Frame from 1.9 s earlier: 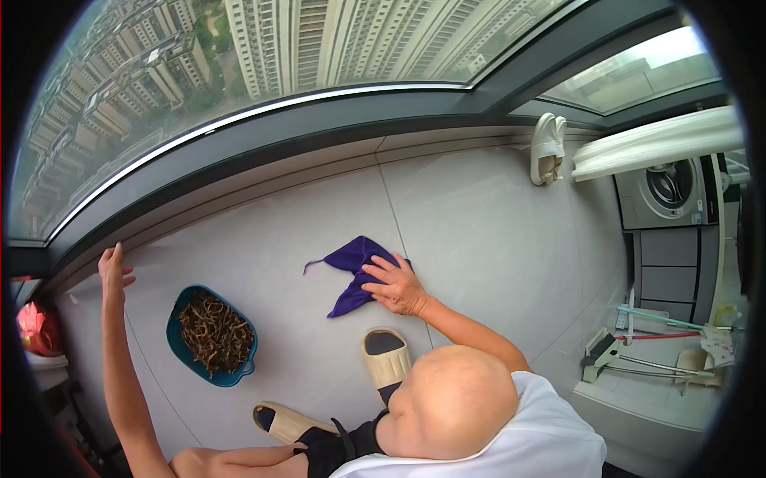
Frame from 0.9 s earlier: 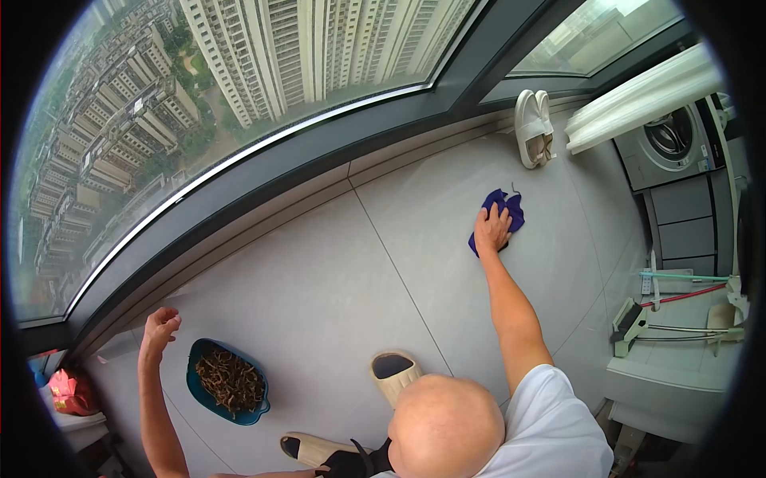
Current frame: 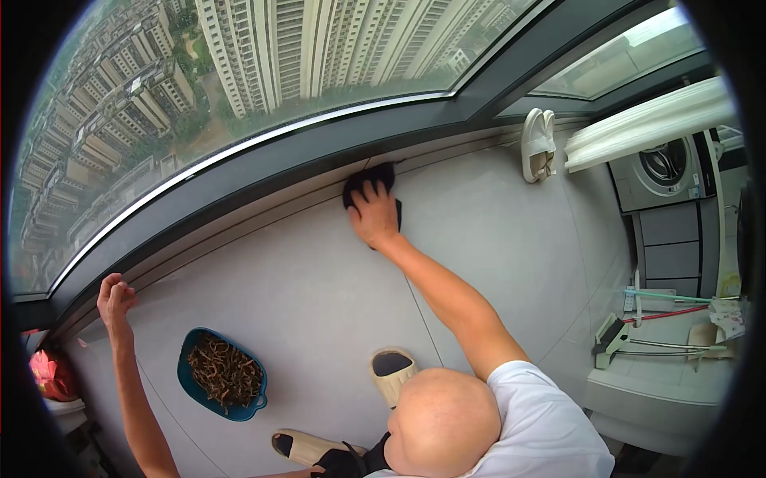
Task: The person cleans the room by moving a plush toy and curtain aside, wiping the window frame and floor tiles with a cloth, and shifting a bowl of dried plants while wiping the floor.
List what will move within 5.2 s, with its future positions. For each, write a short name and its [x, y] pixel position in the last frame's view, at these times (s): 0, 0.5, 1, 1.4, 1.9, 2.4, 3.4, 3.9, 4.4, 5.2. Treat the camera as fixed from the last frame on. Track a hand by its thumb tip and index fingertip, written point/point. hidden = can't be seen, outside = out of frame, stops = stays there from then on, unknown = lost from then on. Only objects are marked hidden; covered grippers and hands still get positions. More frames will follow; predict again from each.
purple cleaning cloth: [372, 197] [405, 218] [438, 197] [430, 194] [434, 193] [434, 194] [400, 212] [431, 225] [521, 225] [507, 164]
left hand: [119, 283]/[121, 276] [121, 244]/[122, 258] [126, 245]/[120, 262] [125, 247]/[118, 264] [126, 247]/[120, 264] [128, 247]/[122, 264] [126, 246]/[120, 264] [124, 246]/[118, 263] [121, 249]/[116, 265] [114, 257]/[113, 269]
right hand: [351, 209]/[354, 192] [402, 223]/[404, 211] [441, 174]/[450, 165] [422, 180]/[413, 166] [434, 176]/[423, 158] [429, 177]/[420, 159] [394, 200]/[380, 183] [440, 250]/[434, 217] [519, 226]/[524, 216] [500, 160]/[508, 150]

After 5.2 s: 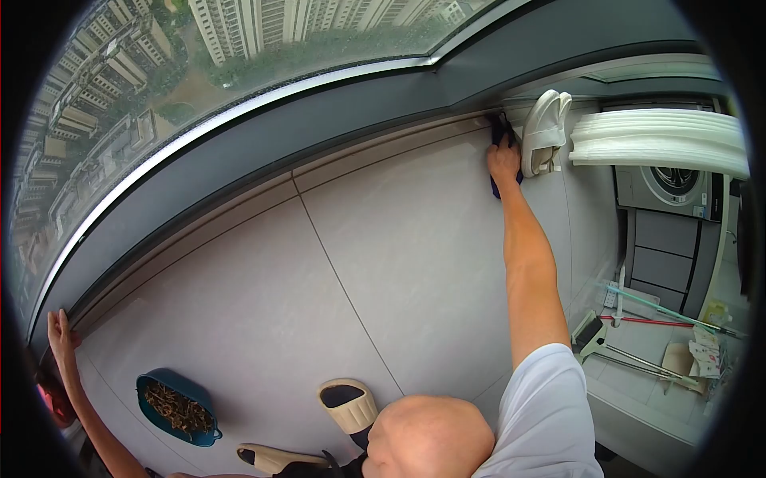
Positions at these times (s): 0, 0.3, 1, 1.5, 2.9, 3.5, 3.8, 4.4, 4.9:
purple cleaning cloth: [502, 152] [486, 174] [491, 174] [496, 167] [261, 279] [482, 306] [389, 299] [295, 323] [484, 340]
left hand: [59, 310]/[62, 320] [59, 311]/[62, 320] [60, 307]/[63, 320] [59, 307]/[62, 319] [67, 314]/[70, 324] [83, 374]/[89, 375] [95, 377]/[102, 379] [101, 393]/[107, 393] [108, 393]/[114, 394]
right hand: [493, 146]/[504, 134] [479, 175]/[489, 157] [483, 169]/[496, 153] [484, 158]/[498, 148] [246, 324]/[232, 302] [477, 311]/[489, 299] [360, 324]/[373, 300] [287, 372]/[269, 363] [475, 346]/[489, 336]

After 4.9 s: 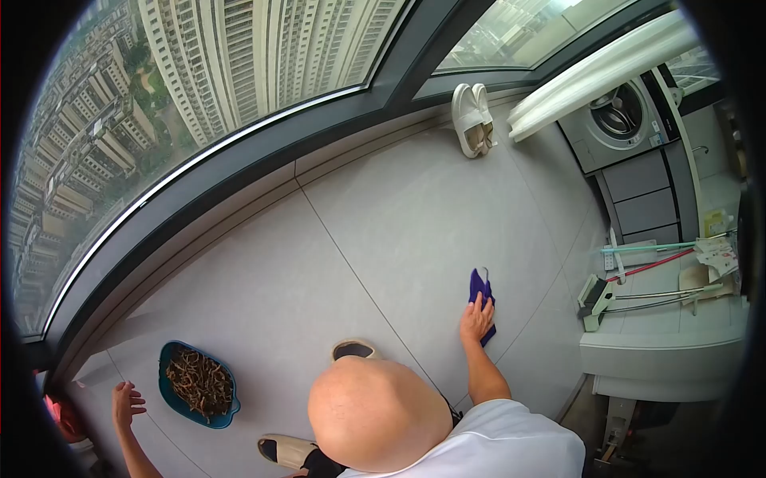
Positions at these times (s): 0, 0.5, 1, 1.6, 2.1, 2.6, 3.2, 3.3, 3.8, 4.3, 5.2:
purple cleaning cloth: [481, 304] [495, 265] [395, 261] [435, 325] [451, 298] [463, 313] [475, 313] [474, 311] [512, 306] [370, 243] [450, 193]
teal bowl of dried plants: [197, 384] [197, 384] [197, 384] [197, 384] [197, 384] [197, 384] [197, 384] [197, 385] [192, 386] [195, 381] [183, 368]
left hand: [126, 381]/[132, 387] [132, 379]/[140, 388] [148, 370]/[159, 376] [159, 386]/[172, 389] [158, 381]/[169, 387] [160, 381]/[170, 377] [163, 384]/[173, 379] [164, 384]/[174, 378] [164, 384]/[173, 377] [157, 379]/[165, 376] [149, 371]/[156, 366]
right hand: [470, 304]/[481, 293] [488, 251]/[497, 248] [384, 273]/[378, 256] [446, 313]/[438, 311] [499, 293]/[505, 286] [454, 314]/[466, 299] [471, 301]/[484, 290] [460, 314]/[476, 299] [510, 298]/[520, 297] [366, 268]/[365, 244] [437, 189]/[449, 180]

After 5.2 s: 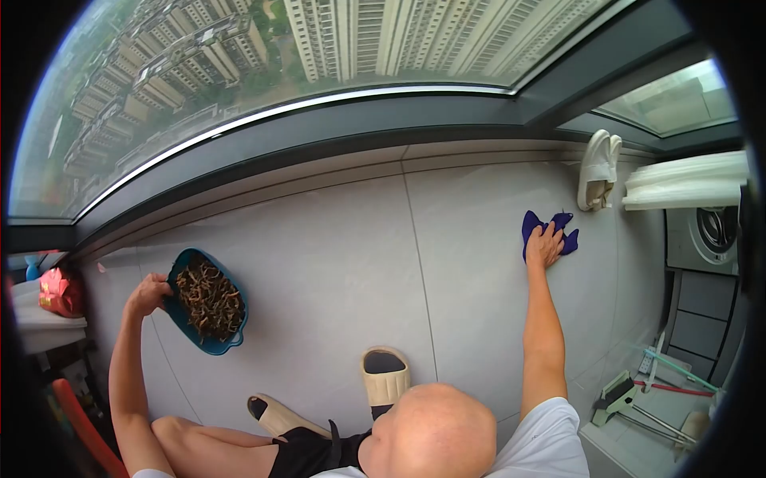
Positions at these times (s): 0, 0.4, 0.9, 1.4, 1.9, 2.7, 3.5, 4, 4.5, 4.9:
purple cleaning cloth: [548, 235] [450, 181] [239, 255] [432, 265] [507, 323] [506, 323] [300, 297] [327, 273] [242, 215] [175, 250]
teal bowl of dried plants: [206, 301] [225, 324] [241, 370] [239, 348] [354, 251] [482, 213] stops
left hand: [169, 291]/[179, 288] [185, 308]/[200, 299] [199, 348]/[219, 336] [192, 329]/[209, 320] [296, 255]/[308, 252] [450, 230]/[432, 221] [237, 313]/[223, 284] [328, 323]/[325, 287] [236, 229]/[231, 209] [175, 255]/[166, 238]
right hand: [539, 227]/[554, 222] [427, 186]/[441, 167] [225, 287]/[215, 265] [415, 284]/[419, 262] [494, 328]/[511, 318] [493, 329]/[511, 316] [281, 278]/[276, 266] [251, 140]/[248, 138] [246, 132]/[244, 131] [260, 133]/[242, 127]

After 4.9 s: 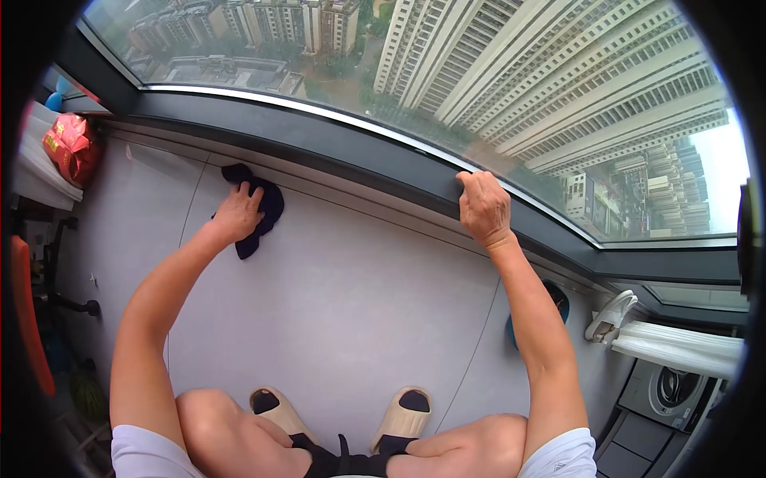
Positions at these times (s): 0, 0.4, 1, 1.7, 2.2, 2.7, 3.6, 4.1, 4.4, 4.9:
purple cleaning cloth: [253, 207] [254, 227] [468, 229] [380, 186] [466, 224] [317, 159] [416, 172] [408, 172] [405, 172] [287, 132]
left hand: [259, 216]/[258, 192] [265, 222]/[252, 206] [466, 209]/[450, 213] [375, 167]/[355, 177] [469, 212]/[447, 216] [328, 154]/[303, 154] [413, 212]/[434, 170] [419, 207]/[436, 173] [420, 213]/[436, 174] [296, 155]/[295, 130]
right hand: [470, 191]/[464, 177] [503, 215]/[502, 217] [515, 212]/[514, 214] stops

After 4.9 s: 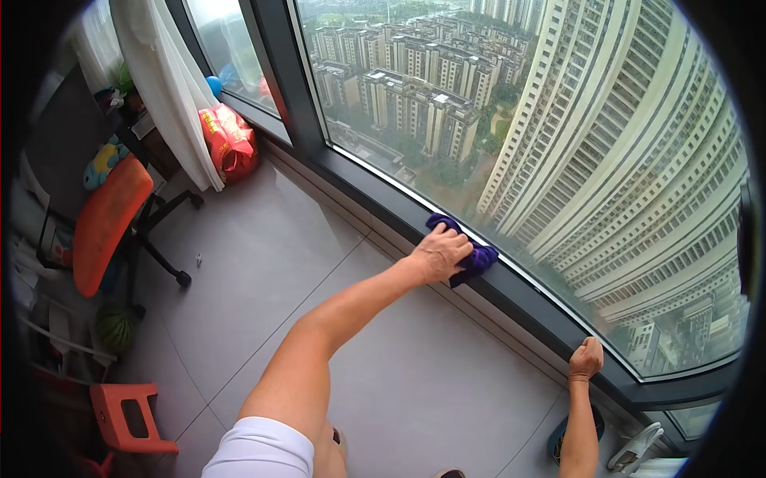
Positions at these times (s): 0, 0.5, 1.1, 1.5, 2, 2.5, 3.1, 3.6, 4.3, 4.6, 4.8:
purple cleaning cloth: [461, 250] [394, 290] [398, 278] [304, 234] [292, 286] [324, 278] [277, 196] [237, 246] [247, 456] outside outside
left hand: [461, 268]/[468, 251] [416, 311]/[423, 289] [408, 292]/[408, 275] [313, 234]/[305, 222] [305, 291]/[297, 275] [337, 288]/[341, 270] [287, 198]/[279, 186] [248, 247]/[236, 243] [258, 452]/[242, 455] outside outside
right hand: [586, 345]/[585, 347] [587, 345]/[588, 347] [588, 344]/[589, 346] [588, 345]/[589, 347] [588, 344]/[588, 346] [412, 242]/[416, 234] [410, 231]/[412, 228] [409, 231]/[413, 228] [408, 227]/[419, 227] stops

